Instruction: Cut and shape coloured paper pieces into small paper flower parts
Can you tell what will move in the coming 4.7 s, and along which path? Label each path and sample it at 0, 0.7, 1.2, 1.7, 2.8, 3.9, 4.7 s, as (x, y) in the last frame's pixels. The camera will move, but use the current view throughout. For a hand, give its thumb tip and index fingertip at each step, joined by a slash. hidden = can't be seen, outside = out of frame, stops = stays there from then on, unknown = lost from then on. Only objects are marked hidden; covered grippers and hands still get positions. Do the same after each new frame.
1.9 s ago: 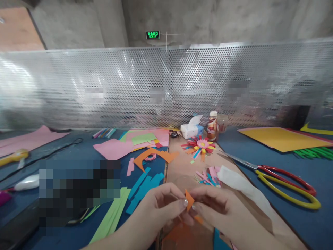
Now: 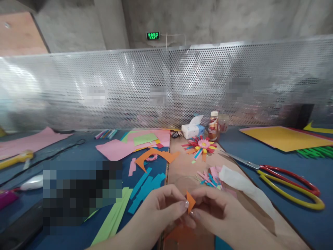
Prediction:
small folded orange paper piece: (190, 202) (191, 203) (190, 208) (190, 215) (191, 203) stops
left hand: (191, 201)/(188, 211) (193, 203)/(188, 212) (191, 211)/(187, 212) (188, 219)/(188, 221) (190, 213)/(193, 216) (188, 213)/(190, 216) (188, 213)/(190, 218)
right hand: (192, 209)/(186, 202) (191, 208)/(185, 203) (198, 209)/(188, 209) (195, 216)/(188, 214) (189, 202)/(190, 203) (190, 205)/(191, 203) (188, 206)/(189, 203)

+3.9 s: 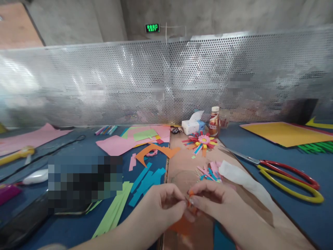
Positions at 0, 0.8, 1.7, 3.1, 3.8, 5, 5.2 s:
left hand: (188, 206)/(190, 209) (188, 206)/(190, 210) (189, 202)/(189, 211) (188, 202)/(189, 208) (191, 203)/(188, 210) (201, 212)/(193, 222) (196, 206)/(191, 220)
right hand: (190, 199)/(191, 197) (188, 199)/(189, 196) (189, 194)/(190, 197) (188, 192)/(190, 203) (189, 196)/(191, 202) (191, 203)/(198, 216) (190, 193)/(198, 208)

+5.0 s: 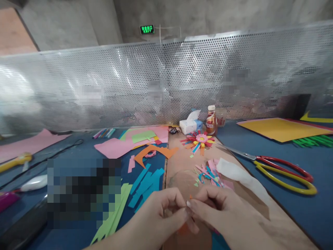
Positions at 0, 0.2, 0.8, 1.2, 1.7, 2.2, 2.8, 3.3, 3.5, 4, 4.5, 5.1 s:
small folded orange paper piece: (189, 200) (189, 199) (186, 194) (186, 196) (187, 206) (188, 199) (187, 196) (186, 195) (186, 195) (186, 195) (185, 194) (190, 199)
left hand: (197, 209)/(190, 218) (193, 203)/(189, 216) (188, 192)/(184, 198) (189, 193)/(190, 208) (188, 204)/(194, 213) (189, 200)/(195, 204) (184, 199)/(193, 210) (183, 199)/(194, 209) (184, 199)/(195, 205) (184, 199)/(195, 203) (182, 197)/(194, 201) (182, 201)/(194, 215)
right hand: (189, 200)/(195, 213) (187, 191)/(195, 205) (187, 193)/(189, 202) (189, 197)/(187, 197) (195, 200)/(186, 203) (191, 198)/(190, 204) (189, 190)/(188, 194) (190, 193)/(188, 196) (189, 192)/(188, 195) (188, 192)/(189, 195) (188, 193)/(188, 196) (192, 184)/(194, 198)

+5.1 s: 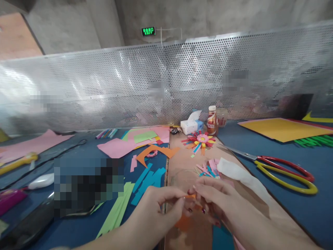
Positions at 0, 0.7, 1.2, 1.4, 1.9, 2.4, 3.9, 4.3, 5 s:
left hand: (183, 199)/(195, 212) (189, 206)/(200, 218) (191, 205)/(200, 220) (192, 207)/(199, 223) (191, 205)/(196, 224) (188, 203)/(200, 219) (186, 195)/(192, 214) (185, 193)/(193, 211) (186, 190)/(191, 207)
right hand: (192, 183)/(194, 195) (188, 196)/(195, 203) (186, 201)/(194, 203) (186, 202)/(194, 202) (186, 199)/(193, 202) (188, 201)/(193, 202) (187, 198)/(191, 204) (190, 194)/(192, 201) (191, 196)/(193, 200)

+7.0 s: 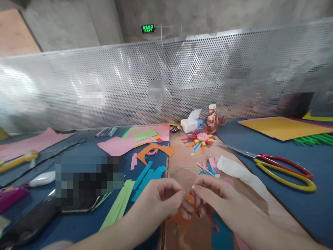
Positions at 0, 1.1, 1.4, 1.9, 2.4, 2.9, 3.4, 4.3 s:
small folded orange paper piece: (190, 199) (192, 200) (191, 199) (190, 201) (189, 203) (188, 208) (188, 194) (190, 204)
left hand: (190, 192)/(190, 203) (191, 193)/(190, 202) (191, 192)/(191, 202) (194, 198)/(193, 210) (191, 196)/(189, 204) (189, 198)/(186, 209) (184, 182)/(190, 196) (191, 199)/(190, 216)
right hand: (192, 185)/(195, 196) (191, 193)/(197, 199) (193, 181)/(197, 200) (195, 200)/(201, 218) (196, 203)/(203, 219) (194, 203)/(203, 222) (197, 194)/(194, 201) (193, 194)/(197, 211)

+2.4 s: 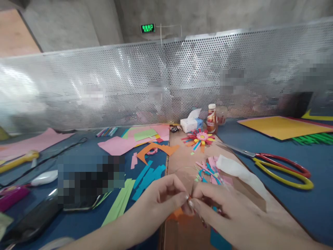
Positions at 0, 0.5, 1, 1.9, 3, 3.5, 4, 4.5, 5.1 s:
small folded orange paper piece: (188, 201) (188, 206) (187, 192) (189, 201) (187, 194) stops
left hand: (190, 194)/(188, 202) (189, 196)/(185, 206) (183, 180)/(189, 194) (191, 197)/(189, 213) (187, 190)/(187, 206) (188, 191)/(189, 209) stops
right hand: (195, 201)/(202, 216) (193, 201)/(201, 219) (196, 192)/(193, 199) (193, 193)/(196, 209) (189, 190)/(191, 198) (189, 190)/(192, 197) (189, 193)/(192, 198) stops

